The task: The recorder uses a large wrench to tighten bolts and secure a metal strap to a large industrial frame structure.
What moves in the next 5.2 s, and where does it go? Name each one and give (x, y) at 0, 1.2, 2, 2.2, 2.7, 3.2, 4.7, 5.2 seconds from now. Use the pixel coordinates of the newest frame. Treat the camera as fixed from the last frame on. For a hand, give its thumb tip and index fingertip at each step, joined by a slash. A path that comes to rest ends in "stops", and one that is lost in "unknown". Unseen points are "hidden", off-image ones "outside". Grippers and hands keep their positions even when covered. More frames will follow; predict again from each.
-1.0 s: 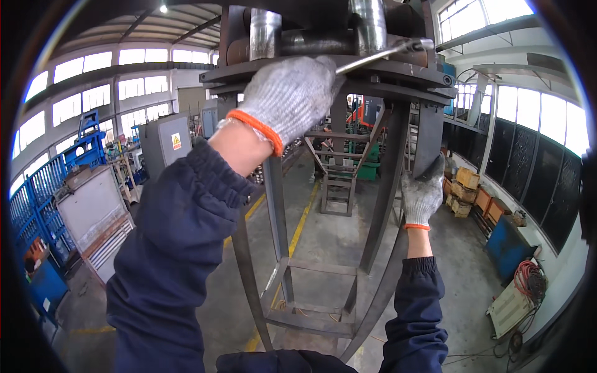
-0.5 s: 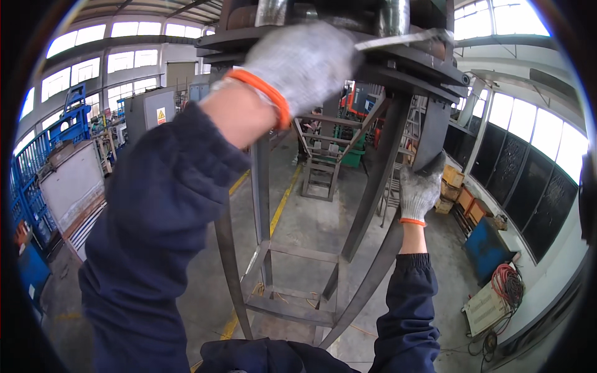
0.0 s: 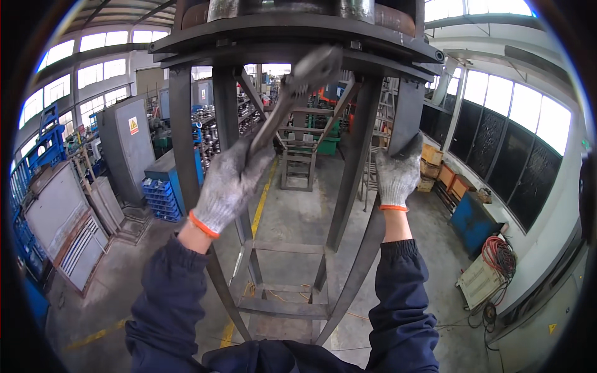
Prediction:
large adjustable steel wrench: (283, 110) (318, 77) (348, 68) (353, 67) (357, 66) (364, 63) (357, 77) (352, 62)
left hand: (270, 154)/(264, 138) (322, 100)/(321, 88) (357, 91)/(365, 76) (356, 89)/(368, 77) (370, 88)/(369, 68) (374, 85)/(369, 70) (358, 96)/(359, 80) (352, 79)/(345, 63)
right hand: (386, 148)/(420, 134) (432, 41)/(436, 20) outside/(384, 16) outside/(388, 15) outside/(384, 8) outside/(384, 10) (368, 3)/(382, 11) (365, 3)/(378, 9)

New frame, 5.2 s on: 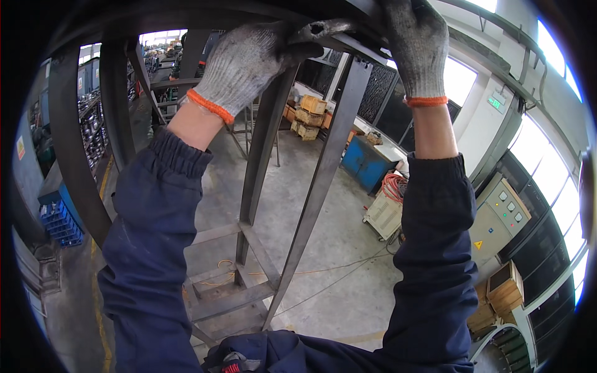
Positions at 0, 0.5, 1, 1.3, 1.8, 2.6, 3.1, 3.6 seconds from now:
large adjustable steel wrench: (310, 33) (60, 114) (261, 49) (295, 43) (315, 41) (310, 44) (185, 125) (320, 48)
left hand: (310, 54)/(295, 31) (277, 62)/(274, 25) (246, 78)/(233, 60) (293, 63)/(284, 47) (333, 66)/(333, 57) (280, 56)/(271, 48) (283, 63)/(271, 56) (289, 55)/(273, 51)
right hand: outside outside outside outside outside (358, 1)/outside (356, 0)/outside (353, 0)/outside

